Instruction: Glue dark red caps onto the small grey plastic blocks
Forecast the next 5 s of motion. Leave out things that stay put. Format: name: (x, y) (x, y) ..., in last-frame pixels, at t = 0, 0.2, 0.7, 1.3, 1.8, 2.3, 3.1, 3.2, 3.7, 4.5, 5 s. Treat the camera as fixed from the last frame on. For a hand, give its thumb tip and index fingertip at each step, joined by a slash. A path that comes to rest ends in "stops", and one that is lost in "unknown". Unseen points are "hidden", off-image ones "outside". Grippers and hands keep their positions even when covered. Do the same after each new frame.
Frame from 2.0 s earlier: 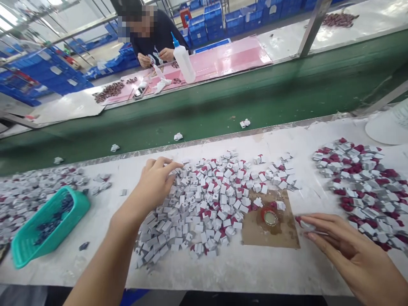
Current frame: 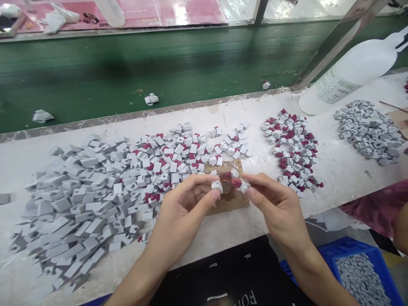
grey piece with dark red cap: (240, 184) (244, 180) (238, 183) (236, 160) (208, 94) (193, 97) (137, 106) stops
small grey plastic block: (217, 186) (227, 178) (228, 183) (227, 165) hidden hidden (132, 110) stops
grey piece with dark red cap: (266, 86) (266, 86) (266, 86) (266, 86) (266, 86) (228, 76) (217, 243) (221, 232) (239, 209) (230, 201) (233, 198)
left hand: (221, 188)/(223, 183) (233, 181)/(235, 176) (234, 185)/(238, 182) (237, 171)/(237, 168) (208, 100)/(206, 95) (222, 97)/(231, 85) (222, 231)/(225, 231) (196, 224)/(202, 215) (111, 172)/(117, 169) (216, 233)/(220, 241) (220, 228)/(224, 226)
right hand: (243, 188)/(239, 177) (248, 181)/(243, 171) (240, 186)/(234, 178) (240, 169)/(234, 162) (234, 96)/(226, 85) (230, 85)/(225, 93) (231, 231)/(219, 221) (236, 225)/(228, 215) (246, 209)/(242, 199) (237, 200)/(229, 196) (240, 199)/(232, 194)

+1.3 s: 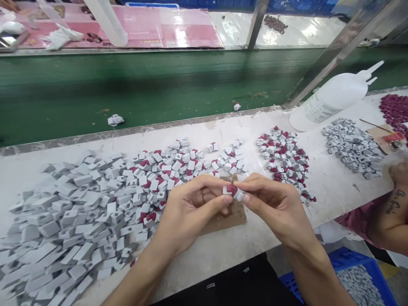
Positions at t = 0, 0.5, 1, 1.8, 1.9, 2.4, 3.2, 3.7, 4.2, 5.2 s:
grey piece with dark red cap: (236, 193) (207, 114) (194, 119) (143, 140) stops
small grey plastic block: (226, 191) hidden hidden (139, 143) stops
grey piece with dark red cap: (237, 106) (237, 106) (226, 107) (213, 285) (218, 269) (237, 236) (229, 224) (232, 221) (245, 225) (205, 113)
small grey plastic block: hidden hidden hidden hidden hidden hidden (218, 258) (221, 259) (231, 233) hidden
grey piece with dark red cap: hidden hidden hidden hidden hidden (277, 116) (277, 116) (277, 116) (277, 116) (240, 99)
left hand: (236, 194)/(235, 190) (207, 118)/(205, 114) (220, 119)/(228, 108) (222, 257)/(224, 256) (195, 249)/(201, 239) (108, 192)/(114, 188) (214, 254)/(219, 264) (219, 250)/(223, 248) (234, 218)/(235, 214) (203, 119)/(203, 116)
right hand: (238, 194)/(233, 187) (231, 114)/(224, 104) (228, 109)/(223, 115) (231, 256)/(219, 246) (235, 248)/(227, 238) (245, 229)/(241, 218) (236, 219)/(228, 215) (238, 218)/(231, 214) (245, 218)/(240, 209) (242, 108)/(233, 95)

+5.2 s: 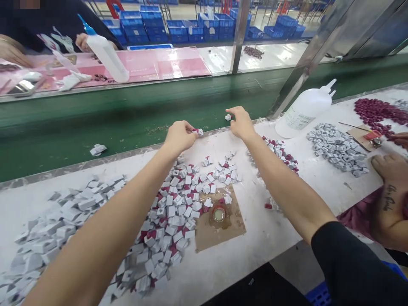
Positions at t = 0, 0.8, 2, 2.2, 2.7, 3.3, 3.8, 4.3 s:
grey piece with dark red cap: (198, 132) (33, 195) stops
grey piece with dark red cap: (228, 116) (215, 177) (222, 232) (220, 234) (228, 231) (237, 244) (234, 247) (203, 135)
small grey plastic block: hidden hidden hidden (218, 269) (222, 273) (223, 231) (226, 239) hidden
left hand: (197, 137)/(197, 135) (215, 179)/(221, 180) (212, 270)/(219, 271) (219, 269)/(224, 265) (218, 277)/(227, 269) (230, 234)/(232, 226) (233, 241)/(235, 237) (201, 134)/(200, 136)
right hand: (231, 123)/(222, 114) (214, 184)/(221, 173) (235, 228)/(223, 225) (233, 229)/(220, 226) (238, 227)/(228, 223) (245, 232)/(240, 225) (238, 240)/(232, 235) (243, 131)/(233, 119)

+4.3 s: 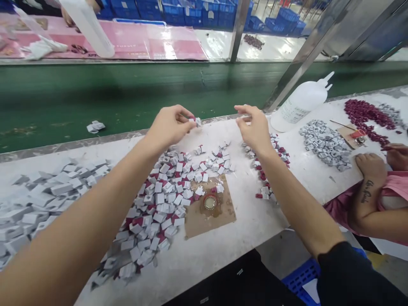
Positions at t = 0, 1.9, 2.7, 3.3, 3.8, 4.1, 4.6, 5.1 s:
grey piece with dark red cap: (196, 122) (125, 138) stops
grey piece with dark red cap: hidden (219, 223) (214, 219) (228, 213) (242, 203) (227, 217) (223, 228) (223, 229)
small grey plastic block: hidden hidden hidden hidden hidden (202, 277) (208, 240) (215, 248)
left hand: (194, 120)/(193, 123) (97, 236)/(103, 228) (198, 257)/(206, 263) (200, 258)/(206, 254) (183, 279)/(200, 266) (198, 264)/(203, 259) (211, 216)/(211, 210) (221, 219)/(221, 215)
right hand: (238, 121)/(229, 108) (229, 222)/(222, 215) (223, 217)/(212, 211) (229, 211)/(228, 202) (241, 202)/(237, 197) (228, 212)/(223, 204) (226, 219)/(222, 211) (226, 218)/(220, 212)

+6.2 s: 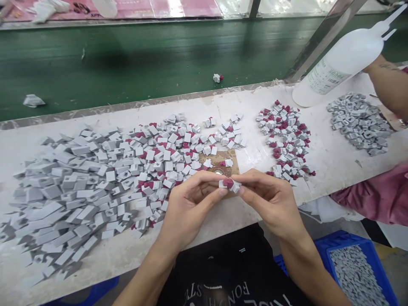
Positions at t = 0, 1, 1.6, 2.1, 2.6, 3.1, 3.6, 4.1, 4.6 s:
grey piece with dark red cap: (232, 184) (169, 73) (84, 86) stops
small grey plastic block: (222, 184) hidden (79, 89) stops
grey piece with dark red cap: (218, 78) (190, 78) (244, 164) (244, 175) (239, 173) (239, 175) (237, 171) (220, 179) (221, 178)
small grey plastic block: hidden hidden hidden hidden hidden hidden (148, 191) (176, 201) (205, 211)
left hand: (230, 187)/(230, 182) (179, 89)/(176, 82) (103, 155)/(107, 145) (102, 150)/(107, 149) (102, 148)/(112, 141) (108, 144)/(119, 142) (143, 186)/(153, 190) (201, 219)/(211, 212) (206, 214)/(211, 212)
right hand: (234, 189)/(231, 180) (192, 82)/(184, 77) (251, 176)/(252, 169) (251, 184)/(249, 178) (247, 183)/(244, 178) (248, 181)/(245, 177) (245, 180)/(241, 172) (230, 184)/(224, 177) (229, 183)/(222, 177)

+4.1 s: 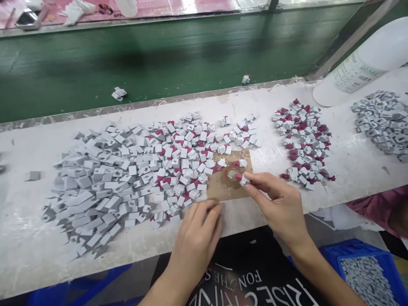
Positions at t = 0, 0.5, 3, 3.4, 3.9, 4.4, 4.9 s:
grey piece with dark red cap: (242, 178) (243, 178) (163, 75) stops
small grey plastic block: (197, 197) (224, 209) (158, 78) stops
grey piece with dark red cap: (246, 80) (246, 80) (259, 171) (251, 172) (242, 177) (240, 176) (257, 173)
small grey plastic block: hidden hidden hidden (151, 163) (218, 206) (221, 217) (233, 176)
left hand: (215, 215)/(225, 209) (221, 211)/(227, 209) (106, 143)/(109, 144) (148, 165)/(148, 164) (215, 206)/(223, 204) (218, 218)/(229, 214) (239, 178)/(242, 174)
right hand: (245, 184)/(240, 176) (244, 183)/(238, 176) (265, 182)/(267, 173) (259, 184)/(255, 176) (249, 186)/(244, 179) (246, 184)/(240, 177) (253, 181)/(250, 170)

